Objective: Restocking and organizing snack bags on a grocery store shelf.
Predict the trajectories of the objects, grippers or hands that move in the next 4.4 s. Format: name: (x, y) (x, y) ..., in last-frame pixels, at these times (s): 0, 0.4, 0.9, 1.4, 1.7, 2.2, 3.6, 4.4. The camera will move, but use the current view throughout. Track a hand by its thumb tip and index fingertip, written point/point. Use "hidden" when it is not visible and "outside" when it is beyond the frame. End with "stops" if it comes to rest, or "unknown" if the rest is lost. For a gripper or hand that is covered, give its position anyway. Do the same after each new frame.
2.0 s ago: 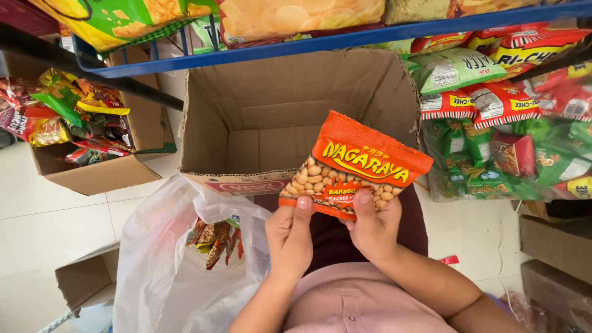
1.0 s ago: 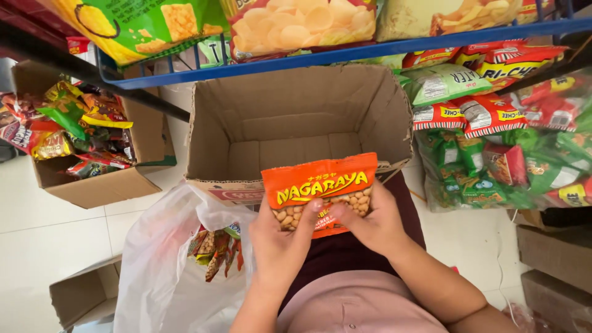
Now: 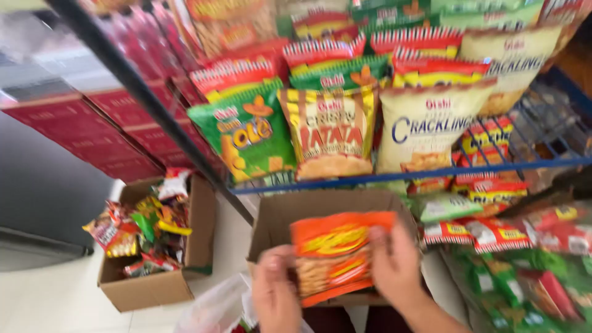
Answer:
orange Nagaraya cracker nut bag: (340, 255) (350, 149) (270, 15) (218, 1) (231, 2) (229, 2) hidden hidden
left hand: (271, 260)/(289, 249) (258, 219)/(264, 199) (277, 113)/(239, 64) (274, 63)/(223, 39) (272, 60)/(225, 41) (266, 59)/(225, 44) outside outside
right hand: (376, 227)/(369, 219) (395, 114)/(395, 102) outside outside outside outside (288, 297)/(290, 290) (293, 316)/(293, 310)

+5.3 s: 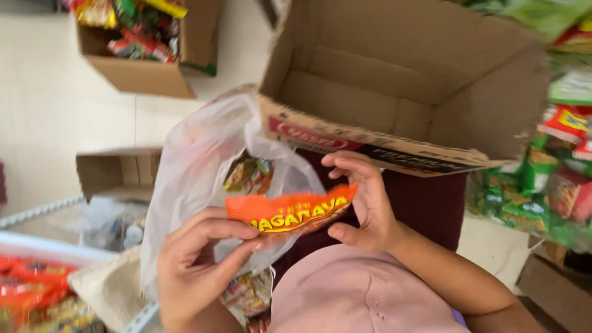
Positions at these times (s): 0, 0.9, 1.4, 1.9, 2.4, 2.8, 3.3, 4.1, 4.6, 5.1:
orange Nagaraya cracker nut bag: (290, 215) (380, 202) (377, 193) (382, 193) (382, 194) (352, 178) (368, 161) (373, 157) (372, 186) (403, 182)
left hand: (259, 243)/(252, 231) (381, 199)/(381, 190) (356, 178)/(362, 175) (379, 181)/(375, 180) (345, 171)/(342, 171) (284, 170)/(299, 168) (367, 204)/(367, 196) (354, 208)/(349, 218) (339, 233)/(347, 222) (372, 199)/(379, 209)
right hand: (333, 228)/(341, 166) (387, 197)/(395, 188) (413, 170)/(403, 165) (414, 178)/(410, 175) (433, 176)/(421, 174) (382, 223)/(411, 158) (387, 191)/(370, 176) (459, 177)/(422, 187) (424, 206)/(423, 172) (380, 218)/(382, 189)

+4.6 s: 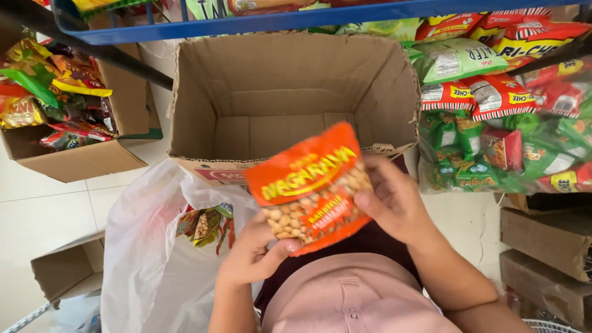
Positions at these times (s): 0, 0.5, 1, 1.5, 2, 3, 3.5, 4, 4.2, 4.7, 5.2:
orange Nagaraya cracker nut bag: (312, 190) (343, 177) (335, 182) (323, 200) (314, 197) (226, 144) hidden hidden hidden hidden hidden
left hand: (296, 242)/(301, 230) (317, 201)/(331, 207) (290, 189)/(310, 191) (292, 198)/(254, 153) (284, 198)/(282, 198) (145, 139)/(178, 116) unknown
right hand: (358, 195)/(353, 163) (332, 216)/(329, 188) (332, 220)/(324, 189) (332, 237)/(324, 210) (339, 193)/(338, 172) (362, 76)/(342, 61) unknown

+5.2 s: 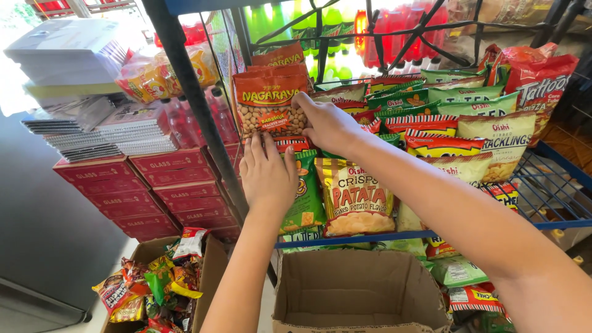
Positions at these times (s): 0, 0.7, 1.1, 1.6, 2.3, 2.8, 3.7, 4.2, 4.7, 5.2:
orange Nagaraya cracker nut bag: (272, 105) (274, 112) (280, 114) (288, 116) (288, 116) (275, 152) (307, 83) (346, 62) (341, 72) (326, 81)
left hand: (290, 150)/(263, 133) (310, 219)/(311, 181) (316, 222)/(320, 184) (320, 234)/(320, 200) (329, 252)/(303, 222) (326, 249)/(304, 225) (329, 250)/(315, 221) (322, 253)/(307, 224) (331, 258)/(317, 232) (327, 255)/(314, 228)
right hand: (303, 133)/(298, 105) (311, 131)/(302, 108) (309, 130)/(303, 103) (333, 203)/(327, 175) (359, 241)/(363, 224) (295, 156)/(295, 127) (329, 45)/(322, 42) (374, 46)/(367, 33) (358, 57)/(359, 45) (292, 145)/(290, 138)

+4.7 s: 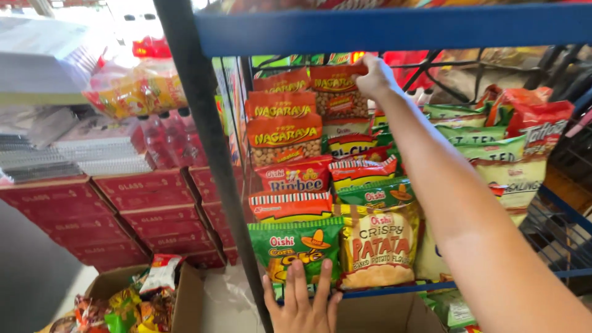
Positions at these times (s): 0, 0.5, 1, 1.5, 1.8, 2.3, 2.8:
orange Nagaraya cracker nut bag: (286, 141) (286, 141) (286, 141) (295, 102) (275, 122) (268, 127) (266, 139)
orange Nagaraya cracker nut bag: (339, 92) (346, 104) stops
left hand: (340, 292)/(326, 264) (335, 289)/(323, 260) (334, 295)/(319, 263) (334, 225)/(314, 191) (334, 222)/(310, 186) (334, 224)/(312, 188) (318, 254)/(291, 218)
right hand: (354, 77)/(355, 66) (297, 168)/(294, 161) (285, 184)/(280, 177) (302, 83)/(299, 72) (274, 102)/(269, 93) (275, 118)/(263, 97) (269, 150)/(258, 117)

